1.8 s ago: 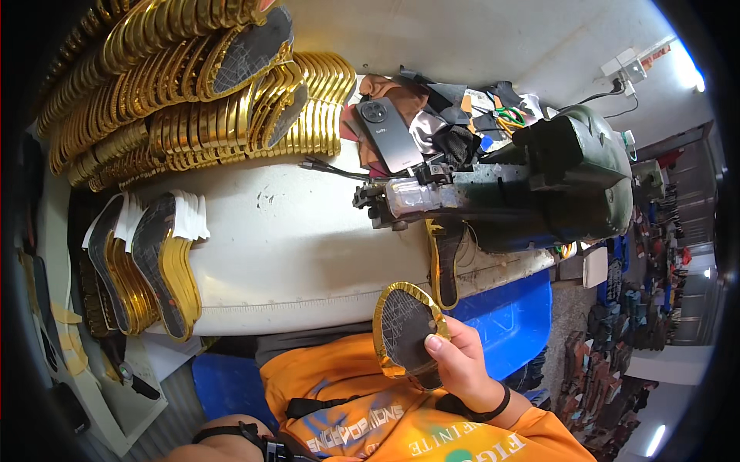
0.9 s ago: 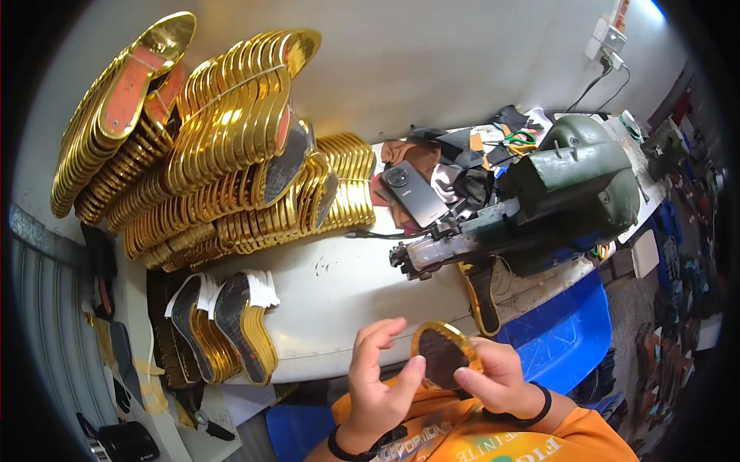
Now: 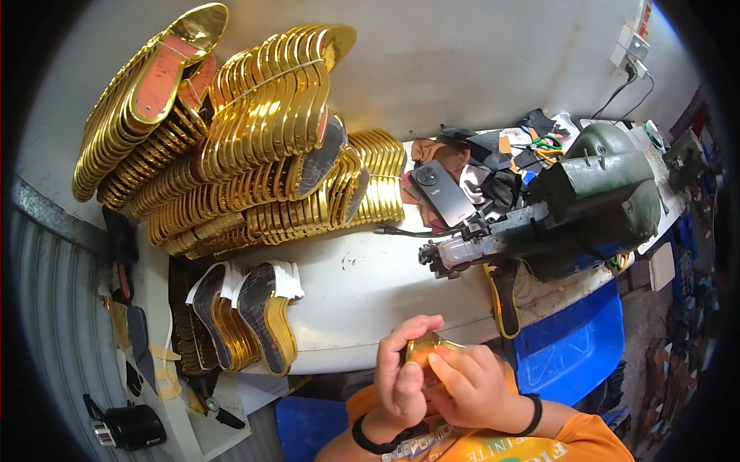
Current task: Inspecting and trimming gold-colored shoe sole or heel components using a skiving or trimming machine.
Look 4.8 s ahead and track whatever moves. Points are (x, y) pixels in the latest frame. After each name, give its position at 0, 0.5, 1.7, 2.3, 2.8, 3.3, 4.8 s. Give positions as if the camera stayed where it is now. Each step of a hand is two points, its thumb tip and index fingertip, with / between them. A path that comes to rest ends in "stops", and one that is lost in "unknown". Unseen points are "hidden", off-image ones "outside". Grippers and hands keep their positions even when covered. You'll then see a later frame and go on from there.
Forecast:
gold-edged insole with dark underside: (435, 353) (451, 357) (448, 376) (456, 370) (433, 373) (496, 296) (508, 281)
left hand: (412, 364)/(421, 328) (380, 342)/(382, 330) (434, 378)/(445, 360) (447, 365)/(456, 352) (418, 370)/(435, 350) (360, 370)/(338, 337) (239, 371)/(215, 343)
right hand: (438, 383)/(444, 360) (451, 396)/(436, 355) (482, 346)/(459, 352) (472, 341)/(467, 355) (454, 384)/(444, 371) (485, 334)/(501, 310) (495, 301)/(521, 282)

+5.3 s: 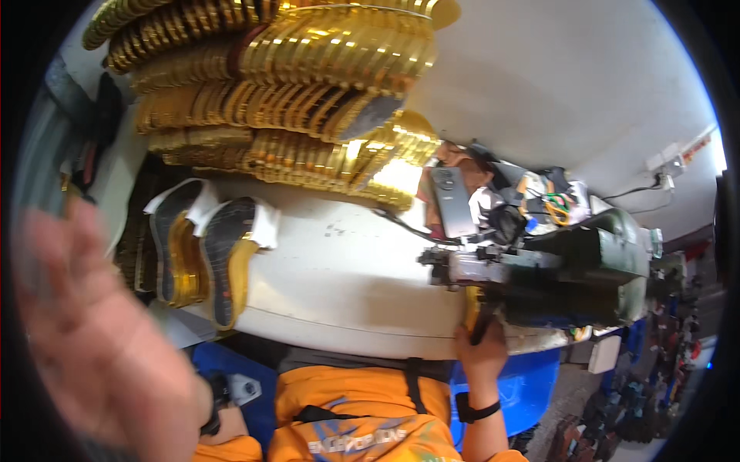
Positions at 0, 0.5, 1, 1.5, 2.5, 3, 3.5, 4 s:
gold-edged insole with dark underside: (220, 252) (221, 244) (400, 374) (411, 350) hidden hidden hidden hidden
left hand: (211, 288)/(197, 253) (236, 290)/(205, 273) (382, 386)/(390, 356) (412, 403)/(423, 382) (414, 379)/(423, 371) (405, 363)/(412, 364) (383, 362)/(390, 363) (294, 352)/(305, 351)
right hand: (461, 330)/(491, 318) (460, 340)/(468, 324) (462, 379)/(433, 320) (430, 369)/(420, 361) (428, 345)/(417, 347) (428, 343)/(414, 347) (423, 347)/(413, 358) (427, 347)/(414, 357)

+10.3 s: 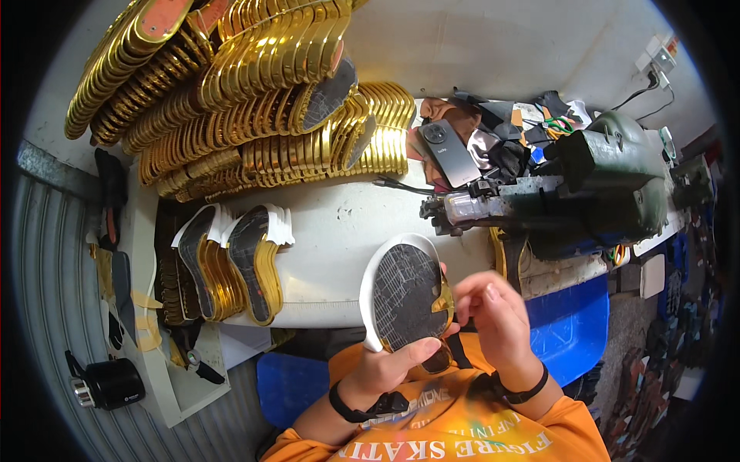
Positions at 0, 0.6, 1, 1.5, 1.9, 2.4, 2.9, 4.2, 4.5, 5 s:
gold-edged insole with dark underside: (409, 304) (421, 294) (416, 288) (415, 295) (396, 279) (457, 301) (431, 261) (447, 227) (444, 220) (437, 212)
left hand: (437, 340)/(423, 269) (445, 333)/(444, 294) (419, 301)/(399, 249) (434, 322)/(426, 286) (402, 312)/(419, 273) (426, 330)/(425, 309) (440, 246)/(453, 196) (456, 212)/(460, 185) (448, 197)/(450, 180) (430, 189)/(422, 182)
right hand: (499, 289)/(462, 298) (456, 300)/(459, 295) (422, 332)/(435, 325) (431, 337)/(437, 330) (427, 309)/(456, 316) (488, 290)/(472, 280) (473, 292)/(470, 286) (467, 276)/(457, 271) (464, 257)/(458, 264) (464, 233)/(463, 256)

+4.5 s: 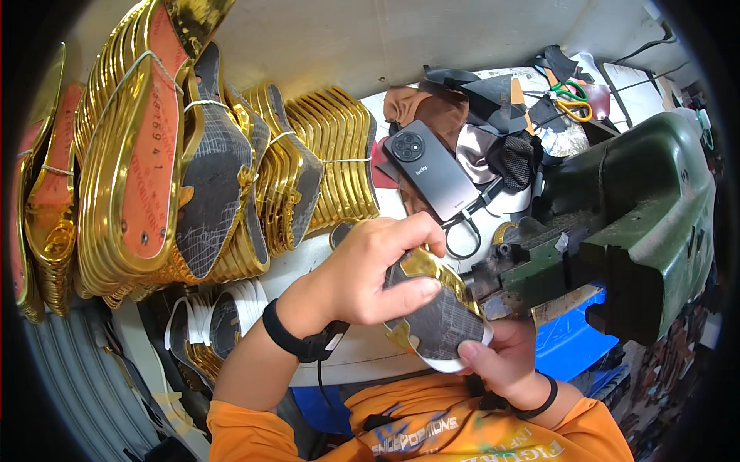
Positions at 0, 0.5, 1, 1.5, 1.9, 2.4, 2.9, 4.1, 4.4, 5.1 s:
gold-edged insole with dark underside: (429, 310) (417, 302) (420, 323) (438, 322) (437, 315) (428, 392) (443, 407) (414, 438) (426, 428) (422, 422)
left hand: (429, 292)/(431, 253) (402, 283)/(393, 264) (396, 321)/(377, 321) (435, 331)/(419, 355) (436, 322)/(430, 347) (429, 408)/(430, 404) (443, 423)/(439, 422) (338, 450)/(364, 418) (366, 431)/(356, 388) (356, 394)/(352, 378)
right hand: (457, 346)/(451, 351) (457, 318)/(457, 344) (469, 310)/(461, 340) (462, 338)/(471, 354) (468, 318)/(471, 336) (463, 376)/(455, 390) (467, 399)/(437, 380) (441, 432)/(459, 382) (432, 448)/(431, 389) (418, 443)/(441, 397)

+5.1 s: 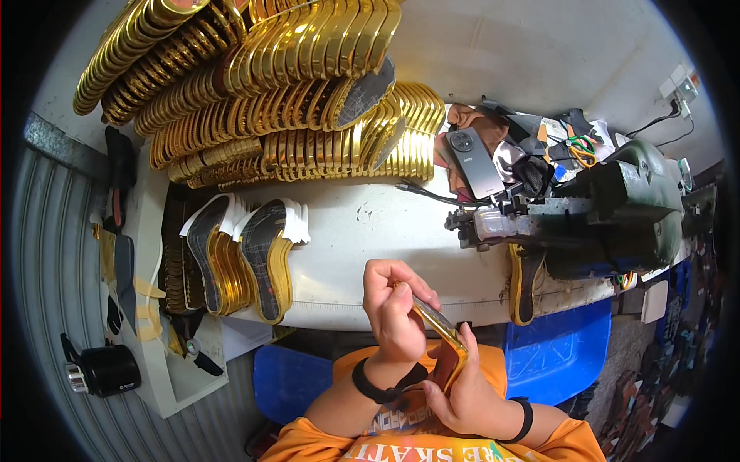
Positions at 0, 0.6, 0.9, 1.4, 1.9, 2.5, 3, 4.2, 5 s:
gold-edged insole with dark underside: (447, 344) (461, 340) (458, 342) (459, 336) (469, 324) (530, 270) (531, 271) (539, 277) (539, 277)
gold-edged insole with dark underside: (258, 249) (258, 249) (258, 249) (258, 249) (258, 249) (256, 246) (242, 255) (446, 337) (457, 347)
left hand: (404, 289)/(402, 273) (448, 300)/(447, 272) (445, 293)/(440, 280) (440, 301)/(427, 276) (400, 288)/(433, 255) (268, 270)/(245, 260) (266, 282)/(238, 279) (443, 370)/(445, 330) (437, 379)/(454, 352)
right hand: (424, 391)/(463, 328) (472, 379)/(447, 338) (461, 379)/(443, 337) (465, 371)/(452, 326) (495, 343)/(454, 327) (516, 285)/(546, 262) (521, 288)/(546, 263) (466, 352)/(477, 332) (494, 329)/(479, 316)

